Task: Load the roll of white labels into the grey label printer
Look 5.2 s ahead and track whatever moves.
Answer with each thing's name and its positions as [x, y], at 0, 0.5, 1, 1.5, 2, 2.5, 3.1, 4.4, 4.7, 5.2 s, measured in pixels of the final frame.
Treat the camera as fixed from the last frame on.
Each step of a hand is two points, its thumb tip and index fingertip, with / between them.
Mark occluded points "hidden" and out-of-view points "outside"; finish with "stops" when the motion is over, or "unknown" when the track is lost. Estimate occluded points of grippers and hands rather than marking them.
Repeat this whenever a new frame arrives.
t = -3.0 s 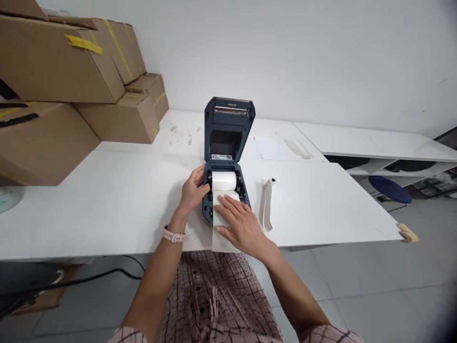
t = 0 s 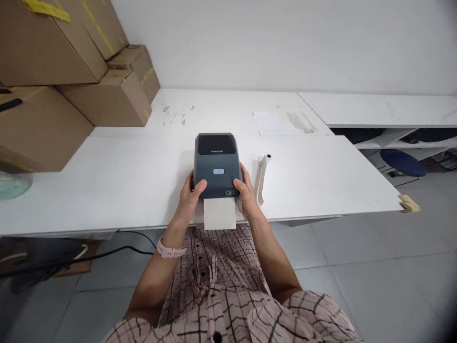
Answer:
grey label printer: [217, 167] [217, 166] [215, 164] [217, 165] [214, 151] [215, 144] stops
wide roll of white labels: [220, 213] [220, 214] [217, 212] [217, 212] [217, 212] [217, 212] [213, 160] [249, 149] stops
small narrow white paper roll: [266, 160] [266, 160] [266, 160] [266, 160] [266, 160] [266, 160] [266, 160] [265, 161] [239, 153] [213, 165]
left hand: [206, 181]/[199, 170] [213, 204]/[204, 219] [200, 196]/[189, 179] [195, 192]/[190, 174] [192, 153]/[190, 142] [201, 162]/[196, 151] stops
right hand: [234, 178]/[239, 162] [233, 179]/[245, 158] [211, 192]/[209, 167] [236, 191]/[243, 172] [230, 129]/[249, 95] [216, 112]/[225, 79] [211, 171]/[201, 147] [263, 164]/[258, 157] [237, 160]/[226, 151] [215, 175]/[205, 165]

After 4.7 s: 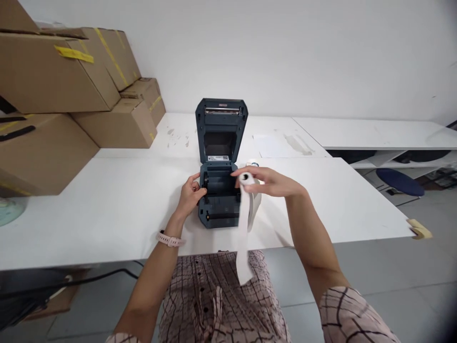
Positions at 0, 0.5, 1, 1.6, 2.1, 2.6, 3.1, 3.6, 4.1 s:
grey label printer: [221, 171] [223, 171] [222, 171] [222, 171] [221, 171] [221, 172] [222, 193] stops
small narrow white paper roll: [246, 181] [220, 190] [218, 190] [219, 190] [219, 190] [224, 232] [224, 232] [224, 232] [228, 235]
left hand: [207, 190]/[203, 174] [207, 190]/[203, 175] [207, 190]/[203, 175] [210, 189]/[204, 172] [205, 183]/[203, 172] [198, 178]/[204, 172] [194, 182]/[197, 173] [211, 200]/[200, 185] [220, 229]/[216, 247]
right hand: [246, 189]/[233, 178] [221, 201]/[211, 191] [217, 237]/[212, 213] [230, 224]/[216, 216] [237, 237]/[223, 224] [257, 87]/[237, 92] [241, 195]/[238, 179] [240, 202]/[247, 183] [239, 201]/[248, 182]

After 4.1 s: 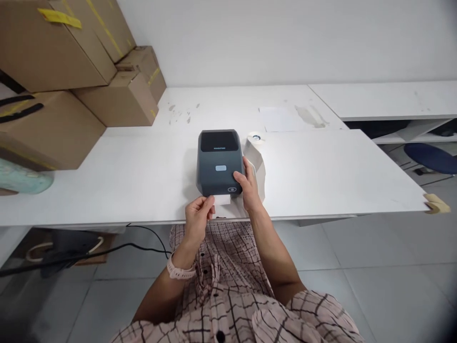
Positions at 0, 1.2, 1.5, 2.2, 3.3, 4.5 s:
grey label printer: [221, 164] [218, 156] [219, 147] [222, 142] [220, 143] [220, 138]
wide roll of white labels: [255, 145] [255, 145] [255, 145] [255, 145] [255, 145] [222, 152]
small narrow white paper roll: [222, 200] [215, 162] [215, 162] [219, 160] [269, 157] [260, 155]
left hand: [215, 195]/[212, 211] [189, 170]/[191, 171] [212, 159]/[200, 142] [205, 162]/[201, 140] stops
right hand: [235, 171]/[246, 153] [246, 165]/[256, 141] [239, 124]/[255, 94] [218, 152]/[212, 155] [269, 161]/[266, 146] [212, 163]/[210, 147]

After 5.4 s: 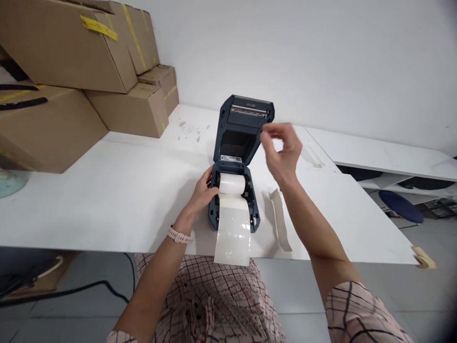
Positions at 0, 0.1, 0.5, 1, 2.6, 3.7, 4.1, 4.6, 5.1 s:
grey label printer: [235, 170] [236, 170] [237, 168] [234, 167] [236, 170] [237, 192] stops
wide roll of white labels: [232, 185] [232, 185] [232, 185] [233, 186] [238, 248] [238, 248] [238, 248] [238, 247] [240, 251]
left hand: [219, 189]/[216, 164] [219, 189]/[216, 164] [219, 189]/[217, 164] [219, 189]/[216, 165] [205, 171]/[214, 168] [224, 205]/[214, 186] [218, 233]/[208, 230] [237, 250]/[230, 257] [222, 225]/[208, 200]
right hand: [264, 136]/[260, 129] [276, 123]/[280, 102] [236, 181]/[228, 165] [228, 226]/[219, 208] unknown

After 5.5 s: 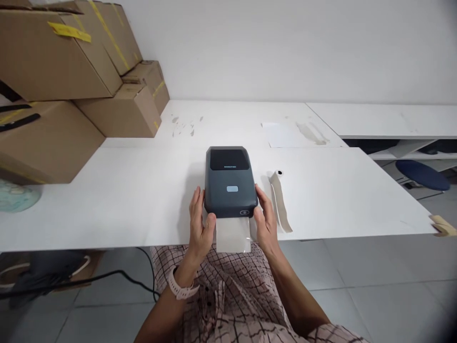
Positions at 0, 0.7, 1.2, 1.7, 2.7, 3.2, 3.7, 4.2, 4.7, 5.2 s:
grey label printer: [231, 181] [228, 161] stops
wide roll of white labels: [233, 234] [233, 234] [233, 234] [224, 173] [258, 158] stops
small narrow white paper roll: [277, 176] [277, 176] [277, 176] [277, 176] [277, 176] [285, 166] [226, 181] stops
left hand: [213, 212]/[203, 188] [213, 174]/[208, 161] [211, 179]/[208, 166] [211, 181]/[210, 166] [211, 181]/[209, 166] stops
right hand: [254, 206]/[257, 186] [241, 118]/[263, 79] [222, 130]/[230, 97] [224, 187]/[212, 164] [281, 172]/[276, 152] [282, 176]/[264, 162] [225, 182]/[218, 176] [226, 246]/[217, 199] [233, 214]/[218, 204] [233, 216]/[220, 205]

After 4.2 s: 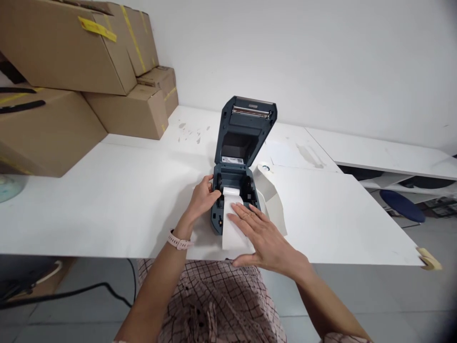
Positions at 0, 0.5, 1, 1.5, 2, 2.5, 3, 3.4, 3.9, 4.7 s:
grey label printer: [237, 171] [237, 172] [237, 172] [237, 172] [237, 172] [240, 180] [240, 195] [239, 195] [237, 196] [243, 198]
small narrow white paper roll: [231, 193] [233, 194] [233, 194] [233, 195] [234, 196] [234, 196] [234, 196] [234, 196] [237, 245] [246, 247]
left hand: [218, 193]/[217, 177] [218, 193]/[217, 177] [221, 192]/[216, 177] [222, 191]/[216, 176] [214, 177]/[217, 181] [207, 174]/[211, 178] [231, 206]/[213, 182] [226, 216]/[213, 200] [243, 240]/[232, 257] [216, 221]/[212, 198]
right hand: [231, 267]/[227, 215] [240, 232]/[227, 219] [241, 234]/[231, 221] [242, 233]/[231, 222] [267, 256]/[251, 220] [295, 111]/[262, 113] [254, 207]/[260, 187] [253, 209]/[260, 186] [255, 208]/[261, 185] [258, 228]/[266, 200]

